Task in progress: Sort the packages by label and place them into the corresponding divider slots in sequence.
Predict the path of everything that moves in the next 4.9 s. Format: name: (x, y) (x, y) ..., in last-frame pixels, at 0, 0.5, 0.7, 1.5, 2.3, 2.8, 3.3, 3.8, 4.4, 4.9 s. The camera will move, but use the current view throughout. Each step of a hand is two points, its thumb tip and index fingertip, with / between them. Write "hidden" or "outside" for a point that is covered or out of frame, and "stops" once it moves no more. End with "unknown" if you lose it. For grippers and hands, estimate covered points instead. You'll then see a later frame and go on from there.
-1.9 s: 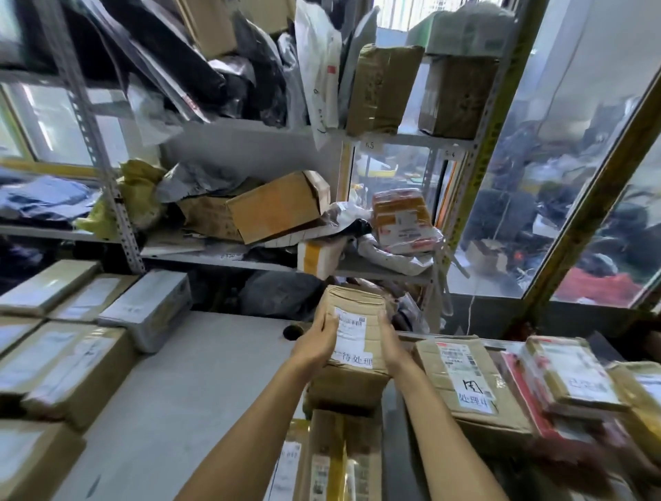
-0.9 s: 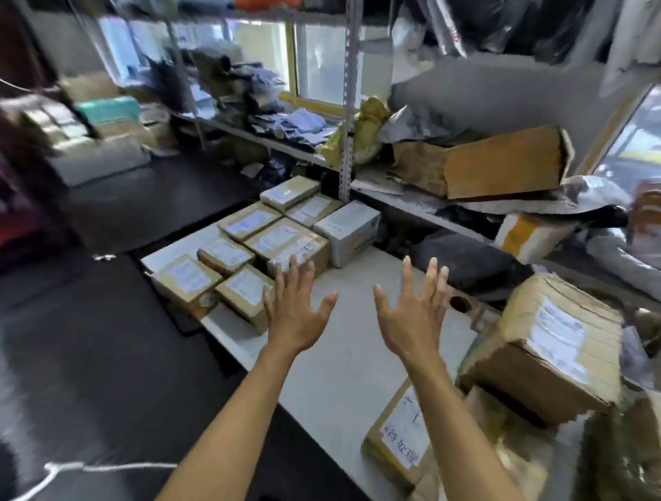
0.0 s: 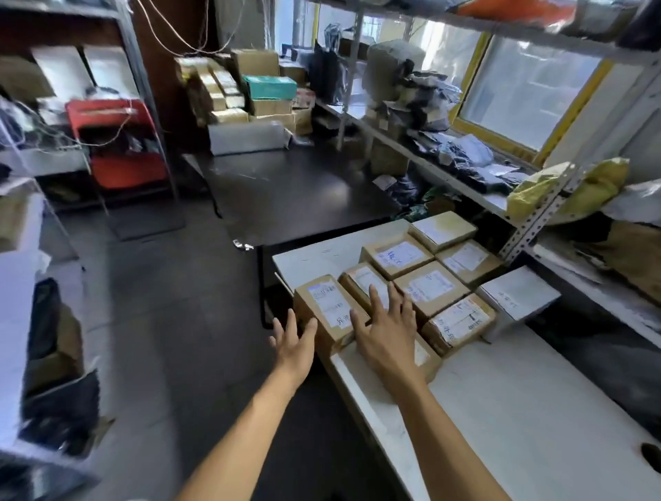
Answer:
small brown box with barcode label marked 异常件: (326, 310) (326, 309) (330, 309) (329, 254) (415, 328) outside hidden hidden hidden hidden
left hand: (312, 316)/(289, 307) (299, 282)/(305, 305) (306, 275)/(331, 292) (311, 218)/(336, 232) (410, 271)/(429, 300) outside unknown
right hand: (357, 306)/(375, 281) (343, 268)/(342, 272) (340, 261)/(340, 273) (360, 229)/(330, 243) (477, 324)/(438, 318) outside unknown

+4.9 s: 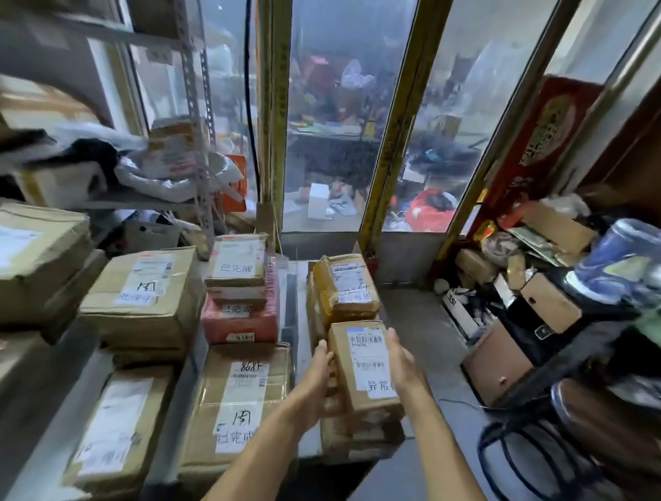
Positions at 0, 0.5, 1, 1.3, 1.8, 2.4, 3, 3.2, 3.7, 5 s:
small brown box with barcode label marked 异常件: (366, 367) (379, 361) stops
left hand: (326, 342)/(352, 359) (280, 316)/(302, 319) outside unknown
right hand: (390, 324)/(370, 345) (327, 298)/(352, 285) outside outside outside outside outside outside outside outside

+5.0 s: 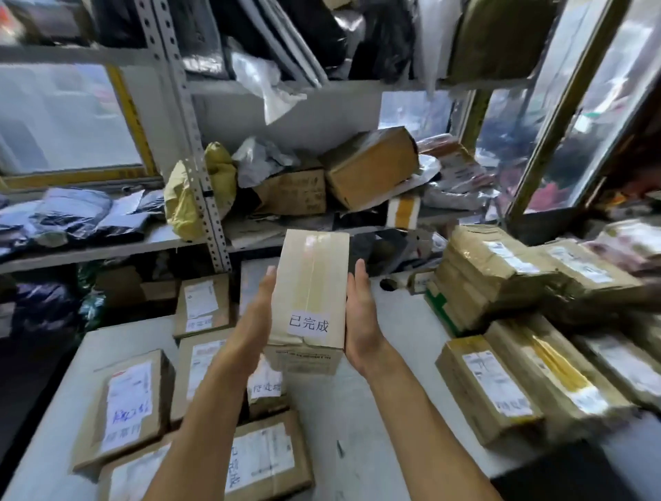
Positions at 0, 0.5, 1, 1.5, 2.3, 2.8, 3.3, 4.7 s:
cream box marked 已完成: (309, 294) outside outside outside outside outside outside outside
left hand: (273, 267)/(306, 284) outside outside outside outside unknown
right hand: (359, 267)/(314, 269) outside outside outside outside unknown

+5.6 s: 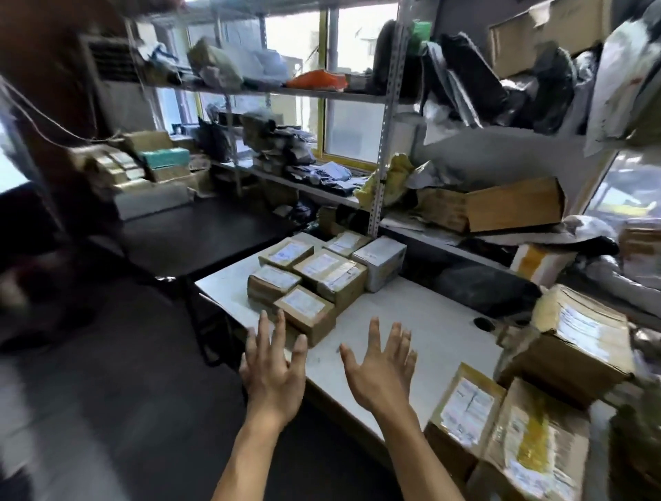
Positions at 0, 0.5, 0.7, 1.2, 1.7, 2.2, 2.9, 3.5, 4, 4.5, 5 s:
brown box with blue handwriting marked 异常件: (286, 253) (286, 253) (286, 253) (286, 253) (286, 253) (286, 253) (283, 252) (280, 245) (285, 229) (292, 219) (312, 235)
left hand: (301, 337)/(281, 307) (251, 294)/(232, 274) (256, 263)/(239, 248) (268, 233)/(255, 221) (273, 219)/(265, 215) (270, 227)/(269, 231) (276, 227)/(284, 248) (274, 223)/(284, 237) (278, 209)/(290, 222) (287, 201)/(299, 214) (311, 212)/(321, 228)
right hand: (345, 340)/(378, 312) (292, 293)/(319, 273) (286, 266)/(310, 251) (290, 246)/(312, 236) (292, 236)/(311, 232) (300, 230)/(311, 234) (304, 235)/(289, 240) (305, 231)/(289, 239) (312, 218)/(297, 220) (319, 210)/(303, 205) (340, 225)/(322, 217)

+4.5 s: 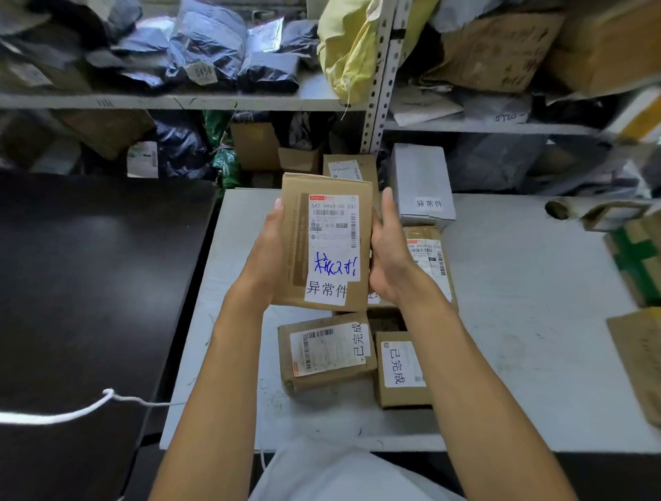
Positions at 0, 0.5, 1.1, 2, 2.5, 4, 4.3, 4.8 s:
brown box with blue handwriting marked 异常件: (325, 243) (418, 266) outside outside outside outside outside outside
left hand: (278, 202)/(321, 216) (383, 213)/(414, 235) outside outside outside outside outside outside
right hand: (385, 191)/(337, 198) (496, 226)/(438, 222) outside unknown

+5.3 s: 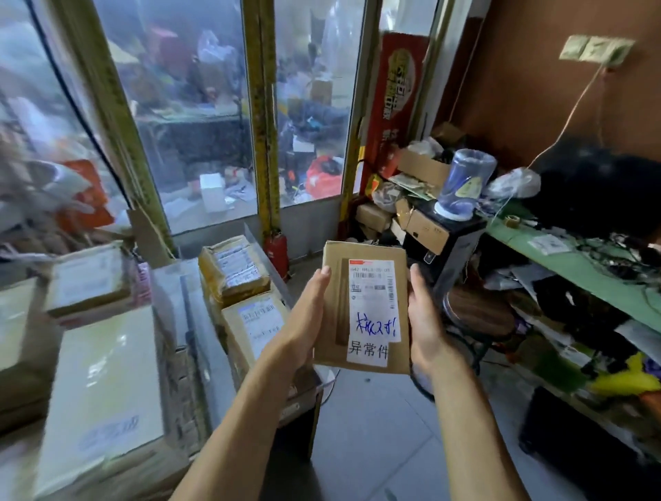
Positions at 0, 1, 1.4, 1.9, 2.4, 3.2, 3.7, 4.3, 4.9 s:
brown box with blue handwriting marked 异常件: (364, 307) (263, 309) (253, 319) hidden hidden hidden hidden hidden hidden
left hand: (324, 268)/(350, 284) (209, 296)/(248, 303) (160, 303)/(132, 279) unknown
right hand: (407, 261)/(375, 269) (293, 269)/(262, 289) (207, 262)/(228, 213) outside unknown

